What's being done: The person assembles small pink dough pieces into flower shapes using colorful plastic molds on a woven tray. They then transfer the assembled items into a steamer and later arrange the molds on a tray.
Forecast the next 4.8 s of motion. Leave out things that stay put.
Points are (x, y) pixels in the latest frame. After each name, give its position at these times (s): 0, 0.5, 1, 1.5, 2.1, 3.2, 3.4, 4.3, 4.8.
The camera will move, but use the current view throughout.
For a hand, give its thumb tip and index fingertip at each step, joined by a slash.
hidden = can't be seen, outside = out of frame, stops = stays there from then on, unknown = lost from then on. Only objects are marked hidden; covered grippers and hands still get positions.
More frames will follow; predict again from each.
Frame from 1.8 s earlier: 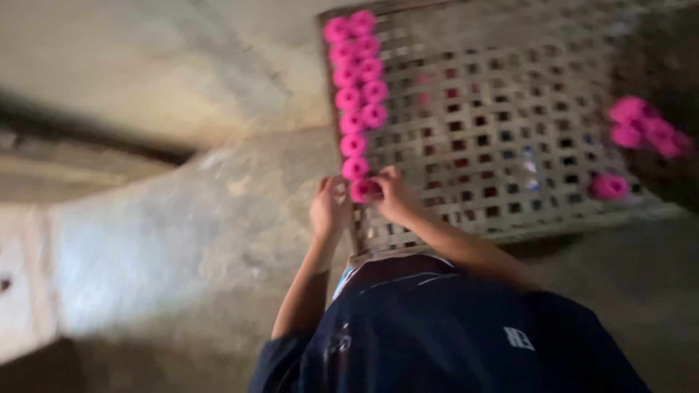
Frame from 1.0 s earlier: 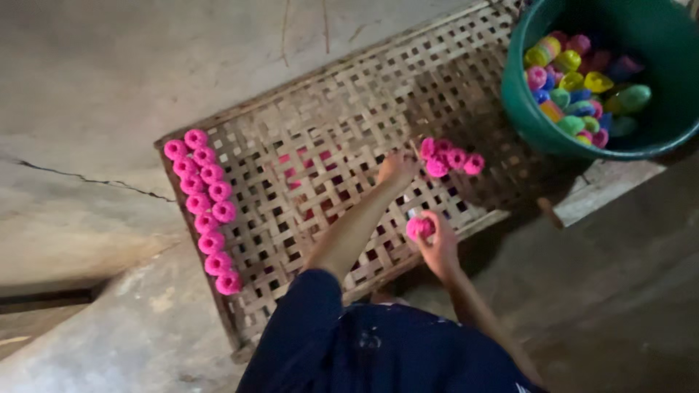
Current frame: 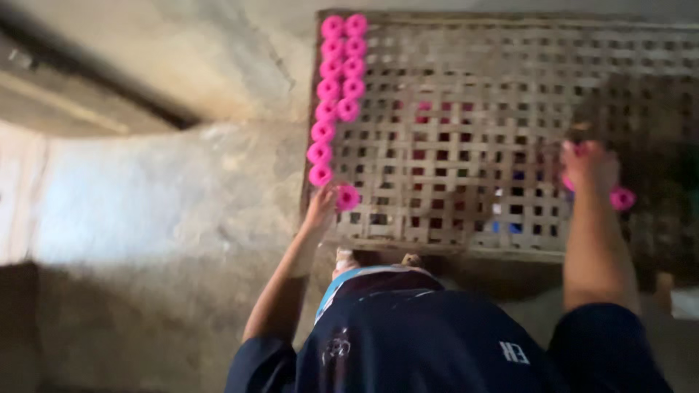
pink dough ring: (320, 175) (320, 175) (320, 175) (320, 175) (338, 176) (297, 198) (290, 202) stops
pink dough ring: (346, 198) (333, 192) (337, 188) (330, 190) (284, 235) stops
pink dough ring: (582, 151) (440, 174) (324, 216) (318, 214) (284, 256) stops
pink dough ring: hidden hidden hidden hidden hidden (562, 194) (562, 194) (463, 167) (322, 193)
pink dough ring: hidden hidden hidden hidden hidden (581, 179) (581, 179) (512, 212) (330, 162)
left hand: (337, 188)/(342, 182) (334, 193)/(331, 180) (324, 184)/(324, 179) (336, 218)/(333, 203) (346, 150)/(342, 141) (335, 136)/(333, 120) (413, 162)/(418, 152) (466, 168)/(456, 150) (334, 188)/(326, 180)
right hand: (561, 139)/(589, 136) (460, 171)/(467, 160) (346, 215)/(346, 205) (348, 188)/(353, 181) (357, 169)/(360, 165) (544, 194)/(557, 187) (597, 213)/(612, 213) (516, 204)/(524, 201) (348, 153)/(353, 143)

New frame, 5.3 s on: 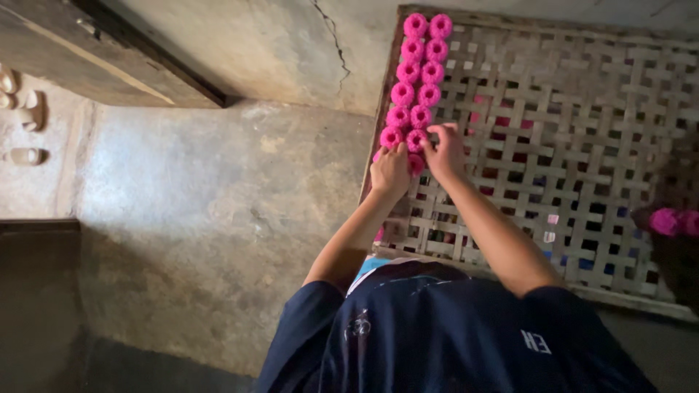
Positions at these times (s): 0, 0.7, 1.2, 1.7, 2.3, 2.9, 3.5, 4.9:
pink dough ring: (378, 175) (378, 175) (378, 175) (378, 175) (386, 182) (394, 188) (394, 191) (376, 187)
pink dough ring: (414, 164) (429, 152) (424, 169) stops
pink dough ring: (416, 140) (432, 145) stops
pink dough ring: (664, 222) (664, 222) (648, 206) (496, 201) (410, 196) (421, 196) stops
pink dough ring: (690, 224) (690, 224) (633, 208) (577, 192) (497, 200) (417, 218) stops
left hand: (405, 164)/(404, 153) (415, 160)/(414, 146) (513, 214)/(515, 202) (480, 207)/(478, 190) (396, 186)/(393, 180) (391, 188)/(389, 176) (395, 188)/(387, 183) (488, 237)/(477, 209)
right hand: (424, 143)/(433, 132) (466, 151)/(475, 144) (603, 202)/(618, 196) (552, 193)/(555, 187) (494, 196)/(503, 186) (418, 213)/(425, 203) (430, 207)/(435, 199) (533, 258)/(538, 245)

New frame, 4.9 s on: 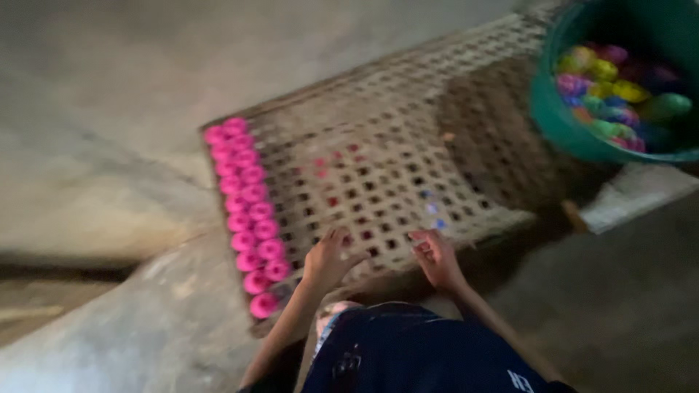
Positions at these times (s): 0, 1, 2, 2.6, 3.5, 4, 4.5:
left hand: (365, 253)/(347, 235) (690, 174)/(691, 158) outside outside outside outside outside
right hand: (415, 251)/(413, 238) outside outside outside outside unknown

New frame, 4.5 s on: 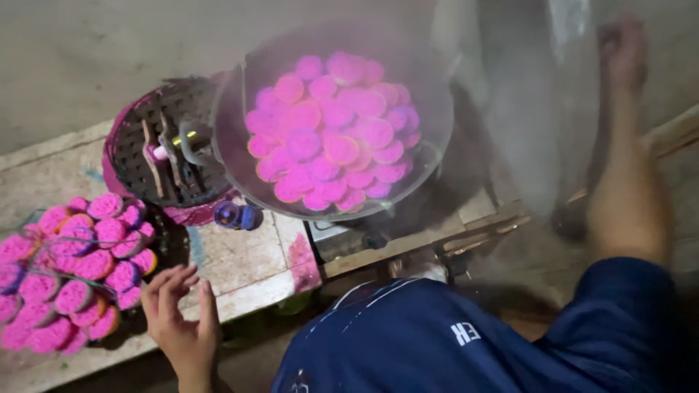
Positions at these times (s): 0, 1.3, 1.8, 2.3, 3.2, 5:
metal steamer lid: (546, 98) (552, 126) (552, 126) (552, 126) hidden hidden
steamer tray of pink dough in molds: (333, 133) (333, 133) (333, 133) (418, 148) (298, 43) outside
left hand: (204, 283)/(190, 269) (137, 237)/(124, 225) (286, 83)/(277, 69) (341, 58)/(336, 59) (139, 14)/(141, 28) outside
right hand: (617, 18)/(616, 19) (523, 138)/(513, 138) (517, 229)/(508, 218) (612, 231)/(592, 233) outside unknown

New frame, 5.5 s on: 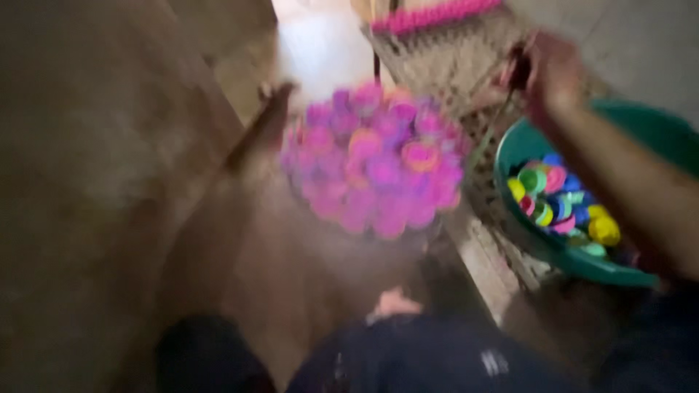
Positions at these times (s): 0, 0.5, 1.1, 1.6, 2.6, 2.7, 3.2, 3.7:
steamer tray of pink dough in molds: (375, 162) (397, 125) (415, 160) (405, 126) (405, 126) (405, 126) hidden hidden
left hand: (303, 87)/(292, 91) (352, 73)/(345, 77) (394, 120)/(393, 99) (430, 164)/(426, 135) (602, 389)/(626, 357) outside outside outside
right hand: (531, 43)/(524, 54) (510, 63)/(501, 73) (459, 146)/(463, 145) outside outside outside outside outside

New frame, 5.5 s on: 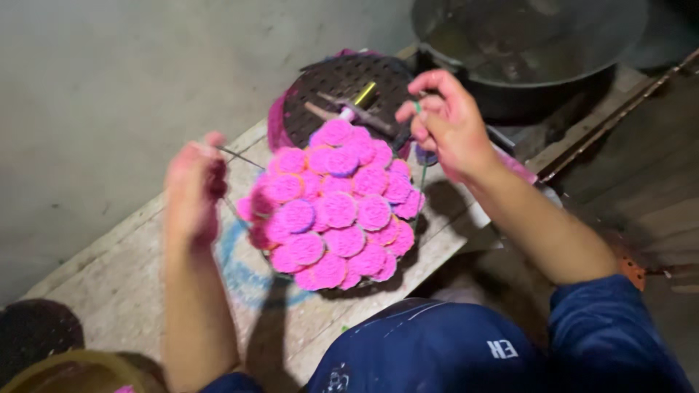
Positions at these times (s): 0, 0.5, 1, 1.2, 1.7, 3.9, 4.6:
metal steamer lid: hidden hidden (618, 62) (618, 62) (618, 62) hidden (500, 70)
steamer tray of pink dough in molds: (331, 210) (262, 139) (416, 67) (429, 85) (429, 110) (472, 128) hidden
left hand: (209, 151)/(222, 143) (119, 2)/(150, 12) outside outside (338, 19)/(343, 38) (413, 184)/(378, 185) (438, 161)/(401, 174)

